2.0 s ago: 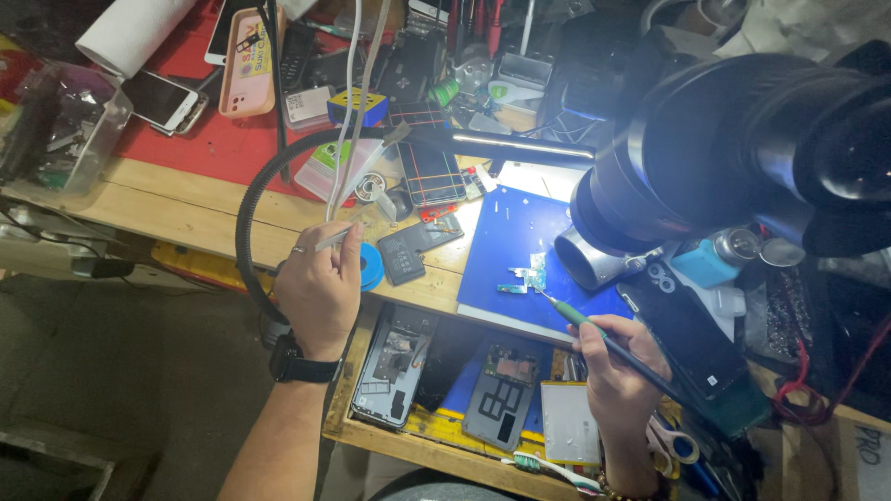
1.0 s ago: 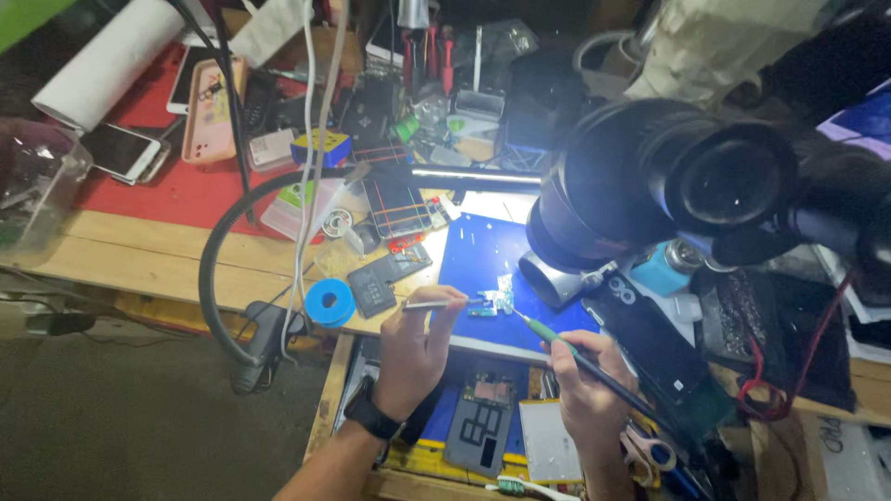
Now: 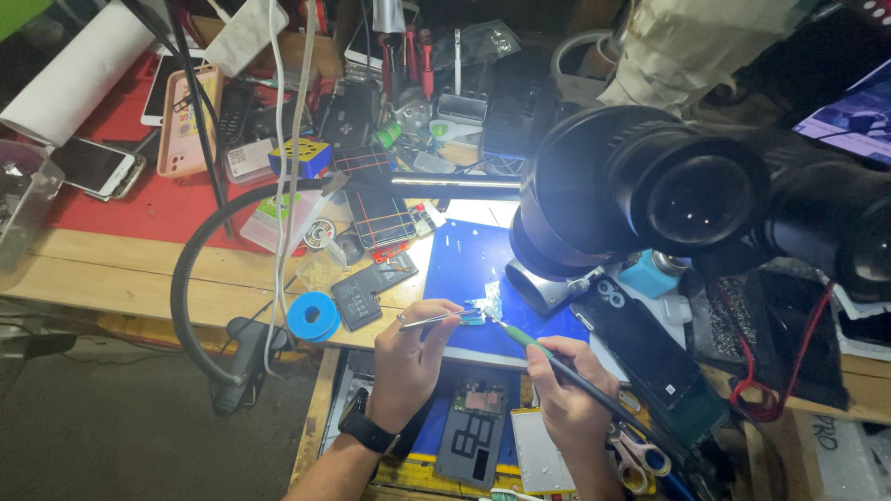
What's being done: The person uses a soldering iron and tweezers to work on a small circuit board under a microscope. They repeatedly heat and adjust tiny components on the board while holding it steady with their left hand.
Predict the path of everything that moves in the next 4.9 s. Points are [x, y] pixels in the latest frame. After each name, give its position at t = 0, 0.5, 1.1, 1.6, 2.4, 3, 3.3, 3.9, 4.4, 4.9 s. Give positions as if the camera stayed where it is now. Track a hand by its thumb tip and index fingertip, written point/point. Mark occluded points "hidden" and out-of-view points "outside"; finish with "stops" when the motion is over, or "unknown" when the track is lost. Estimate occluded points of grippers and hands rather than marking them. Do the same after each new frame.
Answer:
green-grip soldering iron: [560, 366] [559, 367] [562, 368] [571, 371] [569, 370] [566, 370] [577, 373] [571, 380] [566, 380] [563, 381]
metal tweezers: [434, 320] [433, 319] [421, 307] [453, 403] [475, 481] [457, 479] stops
small teal circuit board: [484, 306] [484, 306] [484, 306] [484, 306] [484, 306] [494, 310] [499, 317] [492, 316] stops
left hand: [456, 321]/[450, 313] [453, 322]/[446, 313] [439, 308]/[435, 294] [415, 442]/[438, 428] [448, 495]/[454, 490] [488, 342]/[484, 311] [479, 335]/[490, 299] [491, 332]/[483, 306] stops
right hand: [531, 351]/[543, 344] [531, 354]/[543, 347] [538, 356]/[548, 347] [544, 354]/[552, 346] [542, 354]/[551, 346] [541, 359]/[552, 344] [555, 358]/[562, 343] [546, 359]/[559, 354] [538, 361]/[551, 355] [535, 362]/[552, 357]

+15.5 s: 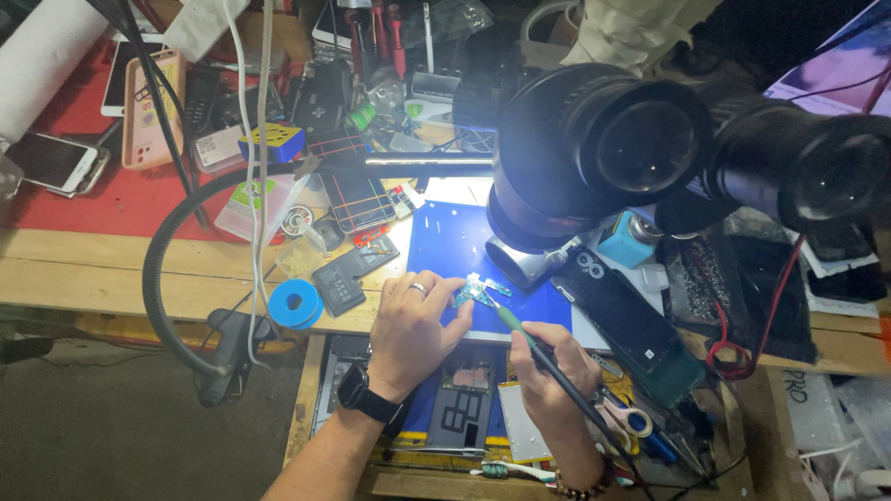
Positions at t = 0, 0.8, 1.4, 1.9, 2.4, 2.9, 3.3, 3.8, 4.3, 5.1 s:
right hand: [510, 340]/[515, 337] [512, 341]/[521, 338] [513, 339]/[529, 331] [511, 341]/[527, 334] [514, 339]/[528, 331] [511, 340]/[523, 336] [512, 339]/[526, 331] [509, 338]/[526, 330] [525, 334]/[541, 323] [516, 337]/[532, 325]

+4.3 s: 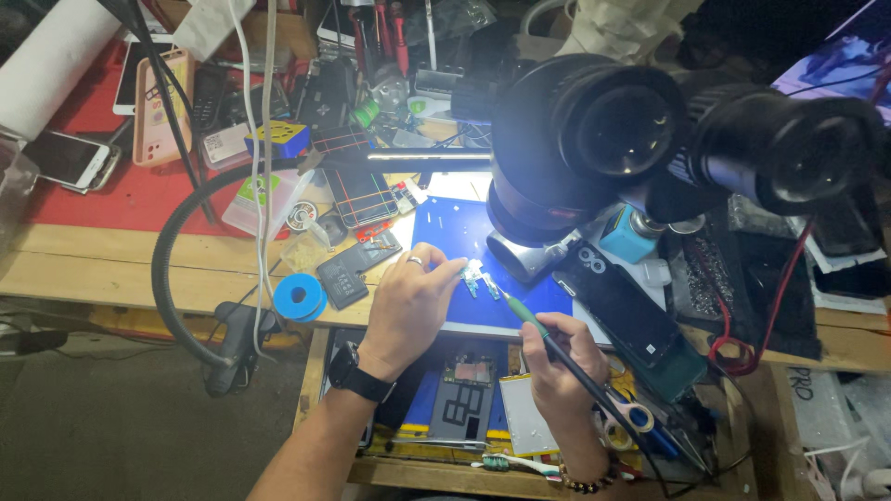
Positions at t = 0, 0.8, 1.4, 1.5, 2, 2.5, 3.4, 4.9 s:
left hand: [458, 280]/[464, 262] [467, 303]/[464, 272] [464, 302]/[461, 275] [460, 302]/[461, 275] [453, 301]/[465, 273] [454, 301]/[465, 273] [455, 303]/[464, 274] [455, 297]/[450, 250]
right hand: [525, 327]/[542, 318] [517, 331]/[533, 318] [525, 330]/[535, 320] [531, 326]/[540, 318] [519, 327]/[531, 318] stops

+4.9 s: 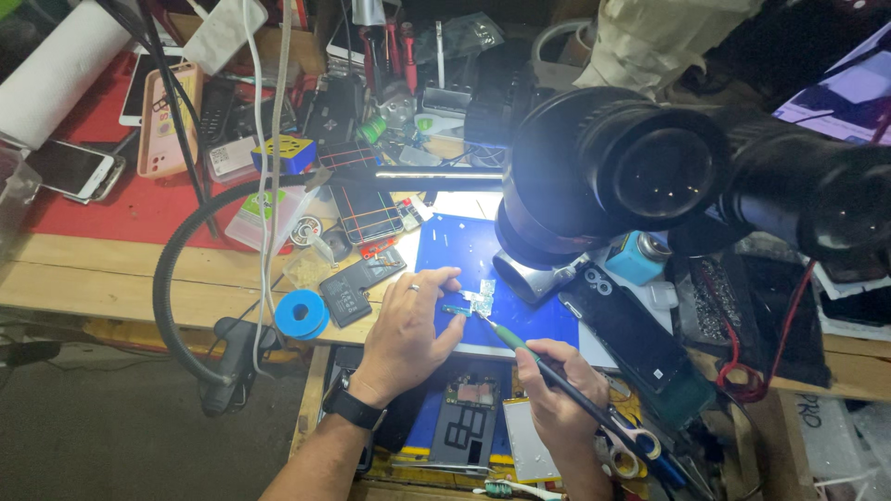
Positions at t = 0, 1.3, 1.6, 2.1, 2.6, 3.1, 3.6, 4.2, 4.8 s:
left hand: [460, 318]/[456, 270] outside outside [519, 417]/[526, 411] [463, 318]/[463, 298] [463, 317]/[461, 307] stops

